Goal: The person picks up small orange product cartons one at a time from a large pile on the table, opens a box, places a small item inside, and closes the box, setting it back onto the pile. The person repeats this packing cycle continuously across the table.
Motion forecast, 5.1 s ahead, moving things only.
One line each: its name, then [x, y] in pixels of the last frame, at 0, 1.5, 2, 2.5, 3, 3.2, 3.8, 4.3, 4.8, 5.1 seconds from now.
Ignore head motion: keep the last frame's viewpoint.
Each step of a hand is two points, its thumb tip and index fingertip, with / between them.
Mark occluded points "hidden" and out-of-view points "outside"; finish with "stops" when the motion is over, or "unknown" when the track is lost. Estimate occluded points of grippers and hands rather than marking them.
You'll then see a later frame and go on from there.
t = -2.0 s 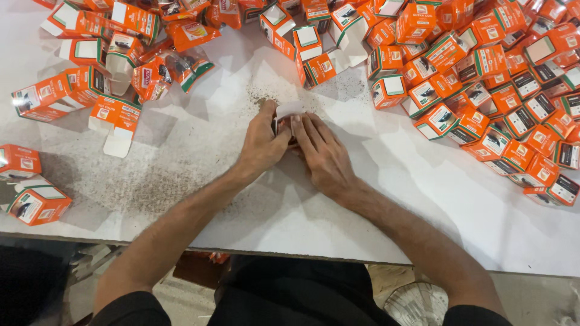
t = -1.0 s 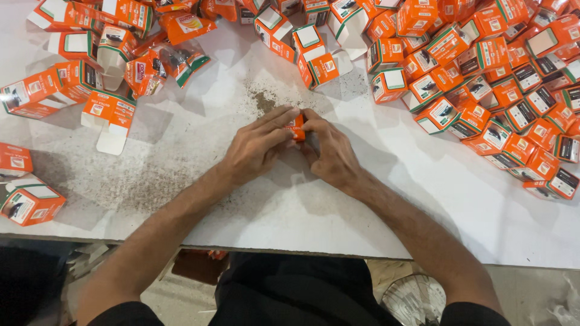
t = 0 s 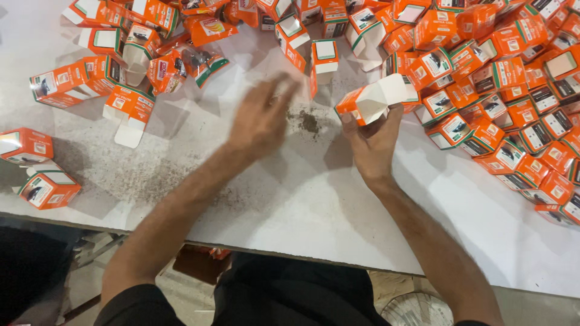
orange product carton: [367, 102] [304, 139] [298, 135] [298, 138] [301, 142] [302, 142] [378, 53] [328, 62] stops
orange product carton: [324, 62] [324, 62] [324, 62] [324, 62] [324, 62] [324, 62] [357, 106] [307, 130] [315, 126] [321, 137]
orange plastic-wrapped item: [204, 66] [307, 134] hidden hidden hidden hidden hidden hidden hidden hidden
orange plastic-wrapped item: [167, 72] [167, 72] [167, 72] [167, 72] [167, 72] [167, 72] [167, 72] [148, 65] [311, 114] [325, 130]
left hand: [277, 111]/[289, 78] [302, 136]/[301, 127] [296, 126]/[298, 122] [293, 132]/[296, 127] [298, 152]/[297, 143] [293, 161]/[297, 151] [323, 104]/[327, 96] [178, 88]/[185, 66] [313, 150]/[316, 126] [300, 153]/[316, 133]
right hand: [342, 119]/[360, 102] [305, 160]/[309, 123] [302, 158]/[307, 127] [301, 159]/[304, 136] [303, 158]/[312, 134] [302, 161]/[304, 145] [340, 128]/[359, 90] [314, 151]/[322, 108] [311, 154]/[317, 127] [311, 157]/[317, 123]

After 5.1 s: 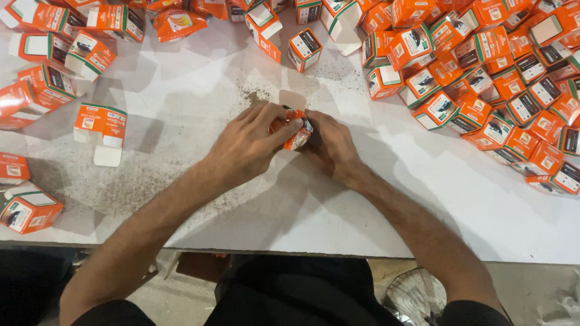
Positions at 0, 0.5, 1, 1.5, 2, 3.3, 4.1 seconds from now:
orange product carton: [410, 47] [410, 47] [410, 47] [410, 47] [410, 47] [415, 32] hidden
orange product carton: [301, 131] [292, 123] [288, 129] [289, 125] [293, 129] hidden hidden
orange product carton: [342, 20] [342, 20] [342, 20] [342, 20] [342, 20] [342, 20] outside
orange plastic-wrapped item: [294, 129] [293, 120] [286, 115] [289, 124] hidden hidden hidden
left hand: [286, 147]/[300, 124] [291, 122]/[288, 100] [284, 134]/[287, 113] [280, 124]/[283, 119] [287, 133]/[296, 111] [381, 66]/[385, 12] [324, 5]/outside
right hand: [300, 148]/[302, 113] [302, 149]/[303, 109] [301, 145]/[297, 116] [305, 149]/[295, 121] [303, 146]/[310, 120] [377, 90]/[392, 49] [354, 87]/[392, 50]

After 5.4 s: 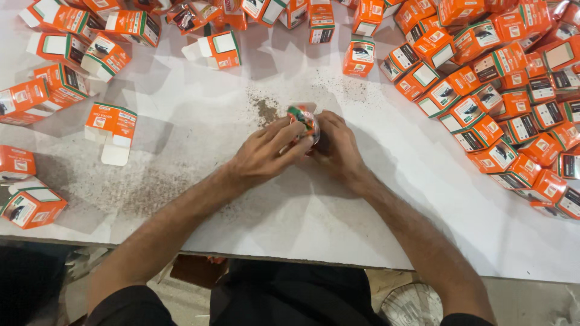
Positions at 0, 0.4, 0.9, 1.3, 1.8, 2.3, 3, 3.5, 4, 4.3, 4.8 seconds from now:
orange product carton: [308, 134] [301, 130] [293, 128] [294, 126] [297, 132] [300, 126] [366, 42] stops
orange product carton: [217, 51] [217, 51] [217, 51] [217, 51] [217, 51] [217, 51] [313, 115] [307, 126] [311, 131] [301, 129] [294, 124]
orange plastic-wrapped item: [192, 17] [192, 17] [192, 17] [192, 17] [192, 17] [192, 17] [212, 44] [288, 150] [303, 128] [296, 122] [293, 119]
left hand: [297, 146]/[309, 135] [301, 132]/[298, 126] [291, 118]/[286, 117] [291, 124]/[290, 122] [293, 140]/[296, 132] [285, 143]/[295, 128] [203, 84]/[219, 41] [293, 149]/[268, 148] [306, 134]/[303, 122] [296, 122]/[285, 105] [287, 122]/[288, 118]
right hand: [304, 153]/[307, 123] [304, 151]/[306, 117] [303, 148]/[299, 119] [307, 148]/[300, 125] [308, 147]/[311, 121] [322, 145]/[306, 133] [305, 132]/[322, 100] [301, 151]/[303, 126] [301, 148]/[299, 121] [296, 146]/[298, 118] [302, 144]/[299, 118]

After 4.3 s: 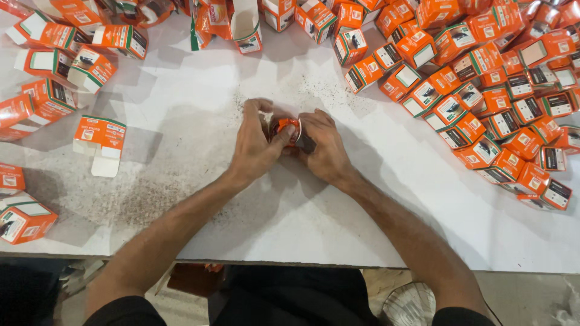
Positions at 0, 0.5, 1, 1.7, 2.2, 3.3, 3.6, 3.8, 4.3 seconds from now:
orange product carton: [292, 133] [284, 128] [287, 132] [289, 131] [401, 30] hidden hidden hidden hidden
orange product carton: [246, 29] [246, 29] [246, 29] [246, 29] [248, 26] [302, 128] [305, 134] [299, 127] [290, 127]
orange plastic-wrapped item: [209, 22] [209, 22] [209, 22] [209, 22] [209, 22] [271, 115] [295, 134] [295, 127] hidden
left hand: [287, 127]/[276, 110] [279, 128]/[279, 124] [282, 129]/[282, 119] [287, 159]/[285, 147] [291, 65]/[271, 29] [273, 124]/[267, 118] [297, 148]/[295, 127] [292, 133]/[291, 124] [289, 121]/[283, 120]
right hand: [289, 151]/[289, 123] [294, 149]/[290, 123] [295, 148]/[296, 130] [297, 152]/[293, 142] [338, 111]/[360, 81] [300, 149]/[302, 122] [304, 150]/[303, 117] stops

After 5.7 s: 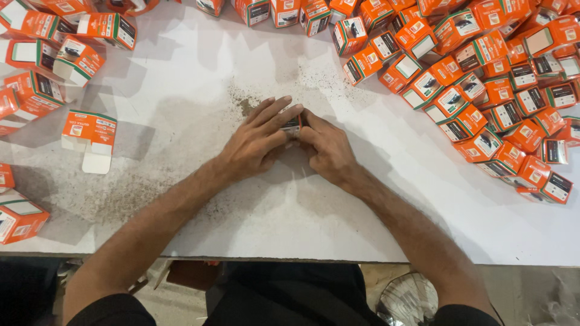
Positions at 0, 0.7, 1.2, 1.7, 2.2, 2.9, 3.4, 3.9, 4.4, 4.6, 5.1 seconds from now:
orange product carton: [253, 10] [314, 107] [302, 117] [308, 128] [300, 126] [287, 115] [292, 121] [295, 121] [389, 21] outside hidden
orange product carton: [209, 5] [209, 5] [209, 5] [209, 5] [209, 5] [209, 5] [209, 5] [209, 5] [209, 5] [289, 95] [290, 111]
orange plastic-wrapped item: [138, 5] [138, 5] [168, 3] [293, 112] [294, 117] [286, 117] hidden hidden hidden hidden hidden
left hand: [285, 145]/[285, 138] [303, 94]/[302, 85] [178, 18]/[168, 5] [292, 136]/[289, 123] [289, 120]/[290, 108] [275, 114]/[281, 109] [286, 131]/[295, 111] [285, 135]/[293, 125] [213, 76]/[197, 26] [276, 114]/[277, 78] unknown
right hand: [303, 145]/[297, 136] [304, 124]/[329, 82] [296, 133]/[304, 101] [298, 141]/[298, 114] [300, 139]/[299, 106] [300, 137]/[291, 111] [300, 136]/[307, 111] [297, 136]/[299, 122] [322, 94]/[365, 56] [293, 125]/[311, 82] [290, 132]/[301, 92]

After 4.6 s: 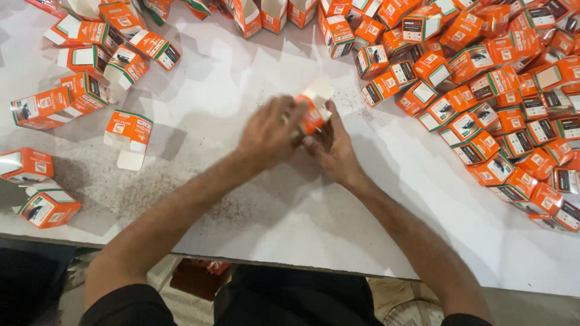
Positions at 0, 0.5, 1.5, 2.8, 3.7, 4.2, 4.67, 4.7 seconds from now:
orange product carton: [310, 110] [310, 124] [310, 136] [305, 132] [311, 135] hidden hidden hidden
orange product carton: [247, 17] [247, 17] [247, 17] [247, 17] [247, 17] [280, 38] [323, 112] [324, 112]
right hand: [310, 139]/[329, 101] [305, 146]/[320, 108] [304, 155]/[307, 125] [306, 146]/[309, 123] [321, 148]/[313, 119] [310, 136]/[338, 95] [312, 137]/[328, 104] [313, 136]/[328, 104]

